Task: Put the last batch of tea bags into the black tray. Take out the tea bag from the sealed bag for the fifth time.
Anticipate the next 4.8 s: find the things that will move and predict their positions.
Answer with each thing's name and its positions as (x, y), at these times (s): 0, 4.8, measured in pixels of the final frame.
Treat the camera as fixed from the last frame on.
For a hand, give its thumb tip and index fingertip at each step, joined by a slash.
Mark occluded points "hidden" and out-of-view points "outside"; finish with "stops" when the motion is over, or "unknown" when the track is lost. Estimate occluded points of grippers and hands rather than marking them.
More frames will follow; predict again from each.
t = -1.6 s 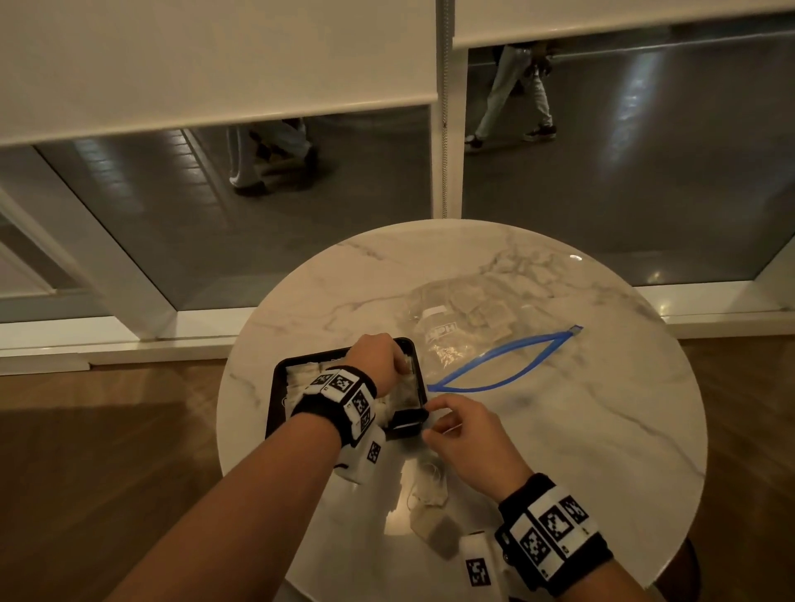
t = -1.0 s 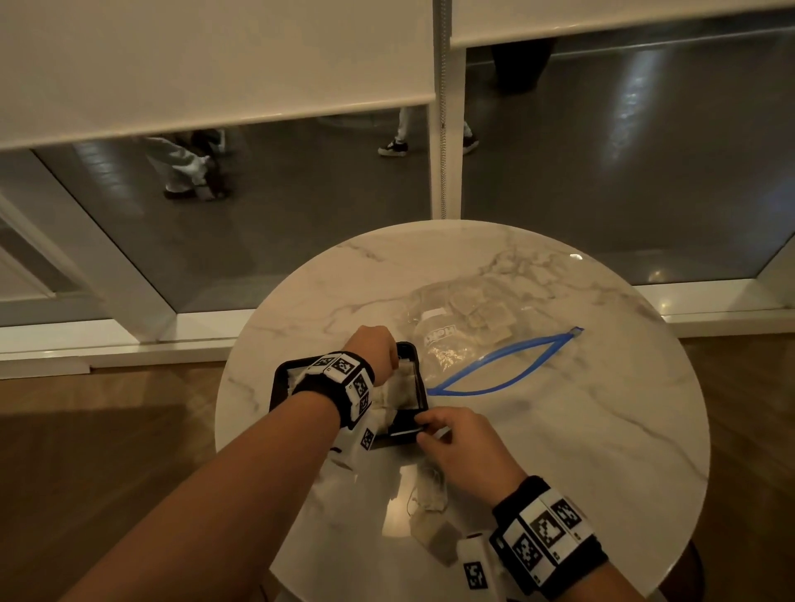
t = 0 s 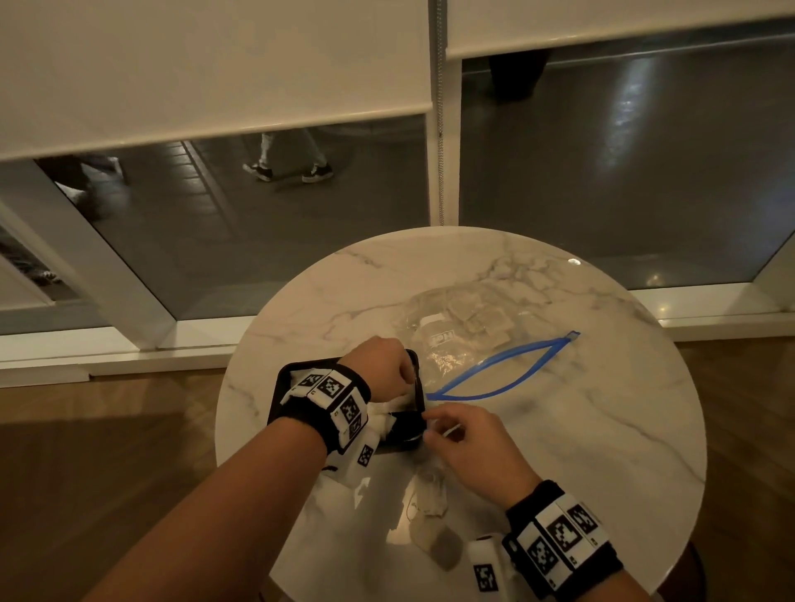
clear zip bag with blue seal: (478, 336) (550, 310)
left hand: (405, 383)/(412, 382) (625, 402)/(601, 396)

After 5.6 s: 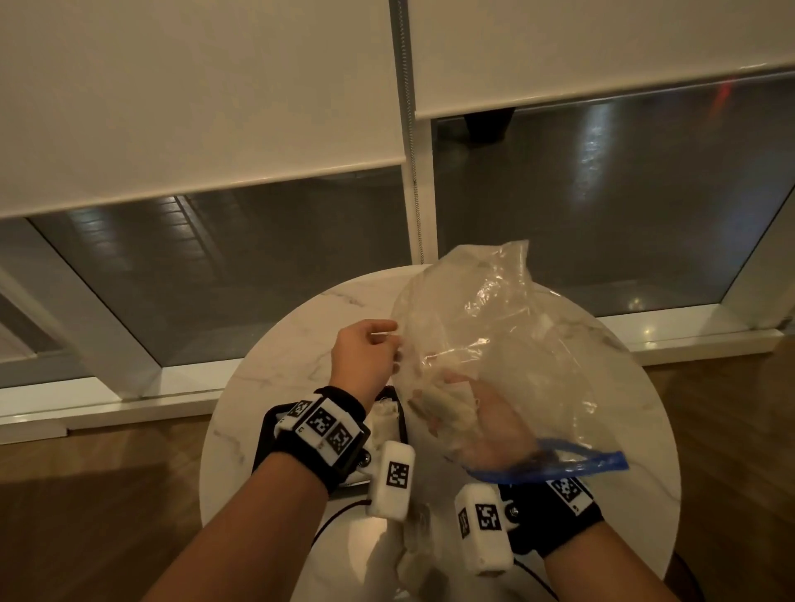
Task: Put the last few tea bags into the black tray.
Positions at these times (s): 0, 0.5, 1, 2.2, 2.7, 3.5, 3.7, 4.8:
clear zip bag with blue seal: (501, 360) (478, 356) (470, 360) (461, 378) stops
bunch of white tea bags: hidden (509, 474) (523, 474) (439, 465) (468, 482) (469, 495) (470, 499) (474, 505)
white tea bag: hidden hidden hidden (417, 478) (404, 527) (409, 536) (403, 540) (377, 444)
left hand: (395, 338)/(395, 326) (384, 328)/(385, 322) (456, 372)/(447, 346) (439, 490)/(428, 445) (400, 534)/(402, 515) (404, 575)/(410, 529) (399, 545)/(404, 536) (379, 436)/(386, 429)

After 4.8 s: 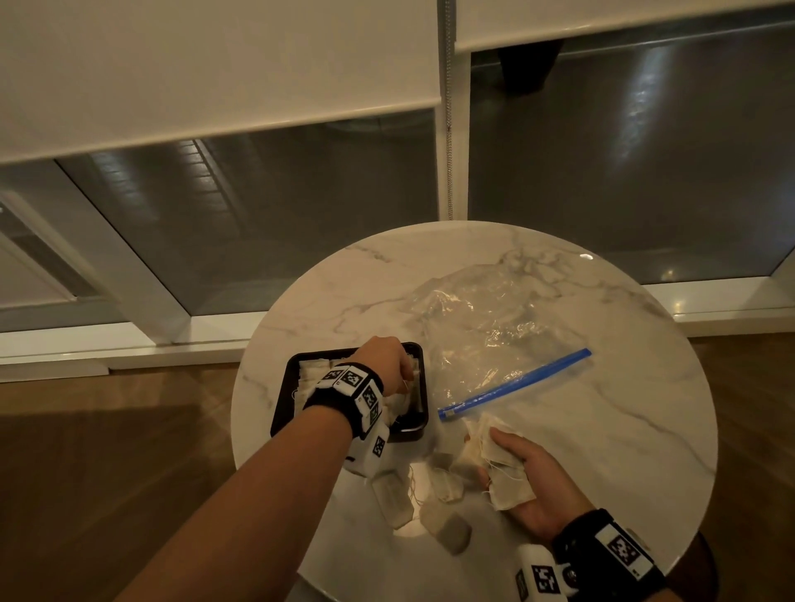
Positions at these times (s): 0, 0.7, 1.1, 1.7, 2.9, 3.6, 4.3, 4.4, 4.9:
bunch of white tea bags: (498, 462) (494, 463) (476, 471) (483, 472) (501, 471) (502, 472) (495, 468) (490, 466) (502, 467)
white tea bag: hidden hidden (454, 439) (439, 399) (400, 408) stops
white tea bag: hidden hidden hidden hidden (468, 423) (469, 422) (462, 418) (453, 420) (392, 376)
left hand: (403, 390)/(410, 383) (432, 377)/(435, 379) (465, 426)/(467, 422) (428, 379)/(428, 383) (406, 390)/(405, 392) (399, 393)/(399, 395) (426, 377)/(424, 383) (450, 402)/(444, 397) (391, 367)/(393, 361)
right hand: (491, 431)/(470, 424) (481, 433)/(464, 428) (456, 447)/(441, 436) (461, 445)/(448, 434) (484, 442)/(476, 442) (484, 441)/(477, 442) (478, 436)/(469, 436) (469, 434)/(460, 437) (483, 436)/(474, 434)

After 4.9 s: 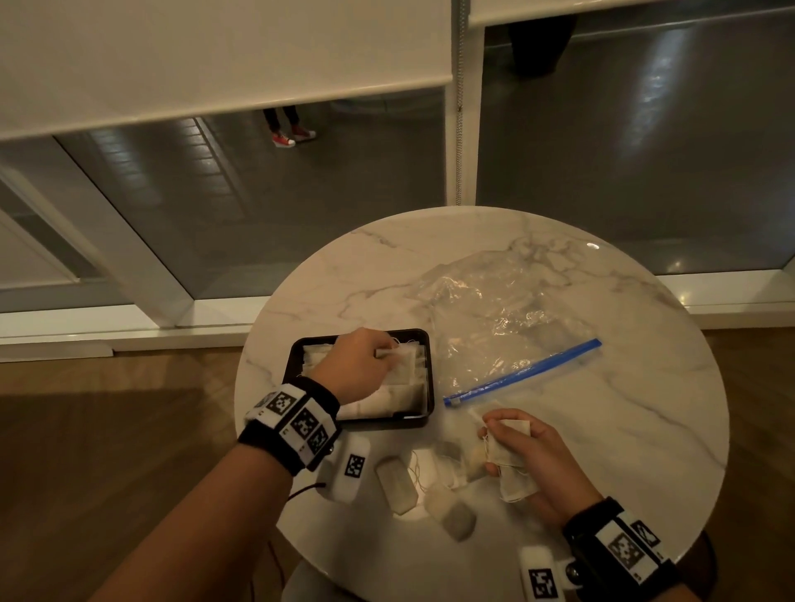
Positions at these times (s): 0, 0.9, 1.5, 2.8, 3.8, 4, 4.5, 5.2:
bunch of white tea bags: (509, 456) (510, 457) (509, 456) (515, 451) (493, 454) (471, 463) (477, 439) (462, 440)
white tea bag: (399, 362) (378, 376) (373, 396) hidden (367, 402) stops
white tea bag: hidden hidden hidden hidden (463, 404) (441, 405) (380, 406) (390, 435)
left hand: (398, 353)/(400, 348) (372, 369)/(390, 363) (371, 398)/(376, 389) (426, 385)/(431, 392) (428, 413)/(437, 434) (430, 407)/(445, 427) (356, 400)/(366, 406) (381, 423)/(388, 425)
right hand: (490, 425)/(482, 422) (494, 428)/(486, 425) (495, 428)/(485, 424) (532, 399)/(489, 413) (480, 434)/(459, 413) (456, 442)/(431, 426) (479, 426)/(450, 402) (449, 414)/(440, 400)

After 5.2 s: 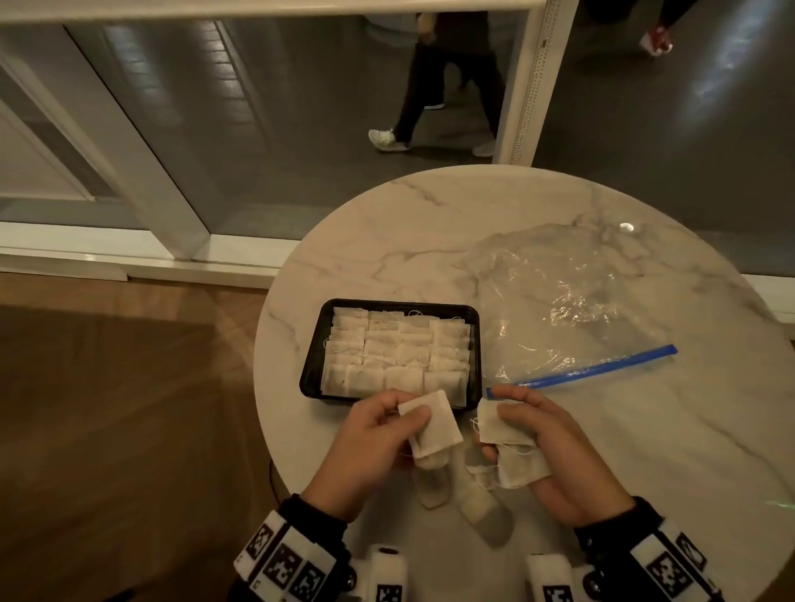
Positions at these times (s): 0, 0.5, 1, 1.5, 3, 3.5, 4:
bunch of white tea bags: (512, 441) (522, 441) (499, 438) (481, 464) (410, 352) (350, 351) hidden
white tea bag: (431, 423) (440, 450) (427, 439) (433, 469) (284, 363) (292, 366) (292, 366)
left hand: (422, 409)/(428, 412) (439, 435)/(451, 431) (419, 417)/(438, 411) (442, 412)/(453, 427) (277, 364)/(285, 358) stops
right hand: (500, 410)/(488, 391) (520, 417)/(496, 390) (488, 442)/(483, 375) (461, 450)/(457, 391) (397, 335)/(403, 323) (347, 356)/(332, 345) (331, 365)/(326, 346)

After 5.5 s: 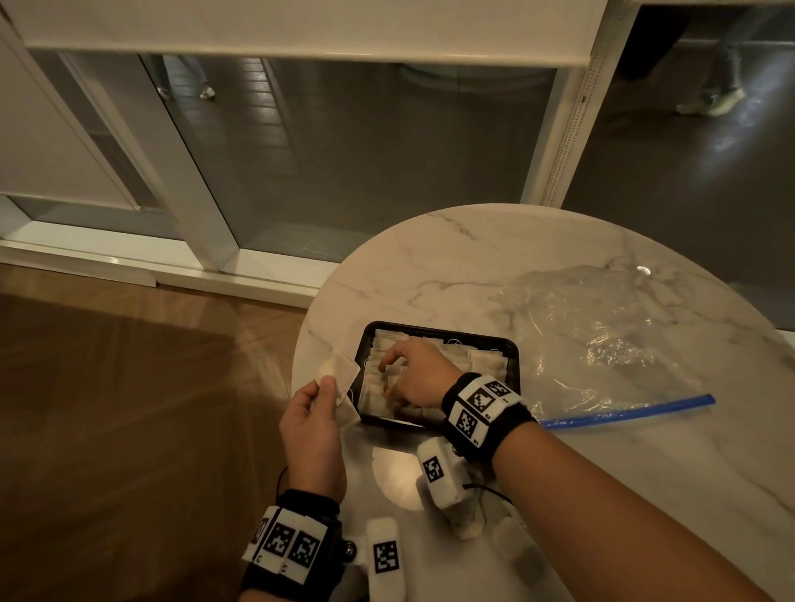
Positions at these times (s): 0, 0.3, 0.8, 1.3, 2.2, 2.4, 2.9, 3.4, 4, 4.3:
black plastic tray: (434, 379) (434, 379) (434, 379) (434, 379) (434, 379) (435, 384) (483, 400) (486, 401) (500, 408) (500, 408)
bunch of white tea bags: hidden hidden (460, 369) (523, 402) hidden hidden hidden hidden hidden hidden
white tea bag: (340, 382) (339, 382) (346, 380) (456, 450) (484, 442) (429, 428) (470, 443) (473, 435) (518, 416) (515, 420)
left hand: (329, 378)/(336, 375) (328, 378)/(334, 374) (332, 378)/(339, 375) (440, 436)/(441, 424) (469, 436)/(479, 445) (425, 419)/(422, 416) (462, 428)/(461, 433) (462, 411)/(459, 430) (508, 408)/(515, 420) (503, 413)/(507, 413)
right hand: (394, 394)/(380, 372) (391, 383)/(379, 369) (464, 372)/(451, 337) (528, 388)/(527, 366) (525, 423)/(519, 411) (510, 451)/(498, 425) (550, 466)/(551, 463) (548, 461)/(545, 458) (531, 420)/(524, 422) (522, 426)/(515, 413)

